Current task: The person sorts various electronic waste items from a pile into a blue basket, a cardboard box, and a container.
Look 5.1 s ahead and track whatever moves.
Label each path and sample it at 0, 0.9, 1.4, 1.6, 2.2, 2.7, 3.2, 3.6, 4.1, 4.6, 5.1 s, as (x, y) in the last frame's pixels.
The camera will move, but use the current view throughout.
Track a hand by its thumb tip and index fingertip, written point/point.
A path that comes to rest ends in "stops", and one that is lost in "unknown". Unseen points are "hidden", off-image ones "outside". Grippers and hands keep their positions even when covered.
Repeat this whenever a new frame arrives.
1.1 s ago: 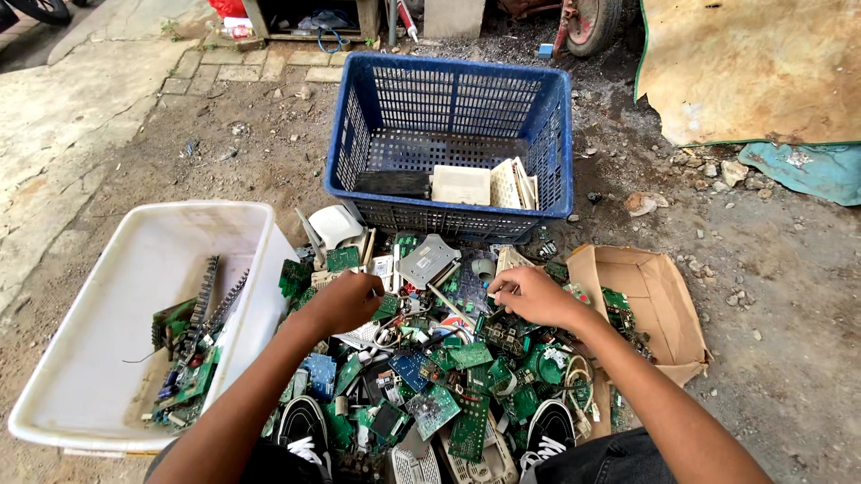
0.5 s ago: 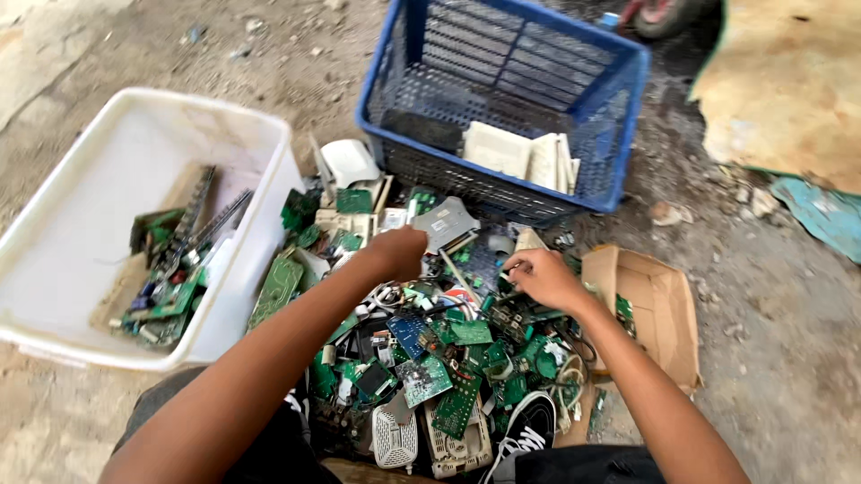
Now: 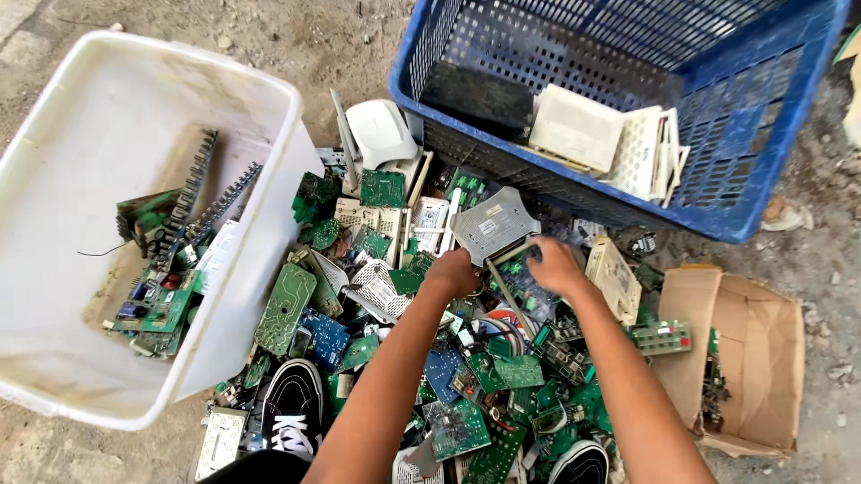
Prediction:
cream and grey router with two antennas: (494, 225) (515, 237) (511, 282) (486, 287) (498, 288) (543, 346) (599, 394) (584, 450) (563, 472) (592, 467) (603, 475)
left hand: (477, 277)/(463, 272) (479, 254)/(472, 251) (491, 260)/(483, 257) (510, 264)/(466, 269) (489, 315)/(463, 290) (468, 313)/(468, 289) (549, 415)/(539, 345) (568, 464)/(502, 320) (563, 482)/(509, 308) (524, 412)/(522, 360) (549, 400)/(540, 385)
right hand: (526, 263)/(527, 242) (554, 247)/(568, 240) (528, 295)/(533, 283) (511, 311)/(510, 295) (539, 359)/(507, 351) (581, 387)/(587, 340) (669, 382)/(678, 317) (646, 420)/(651, 336) (624, 441)/(623, 354) (643, 430)/(653, 347) (664, 427)/(667, 349)

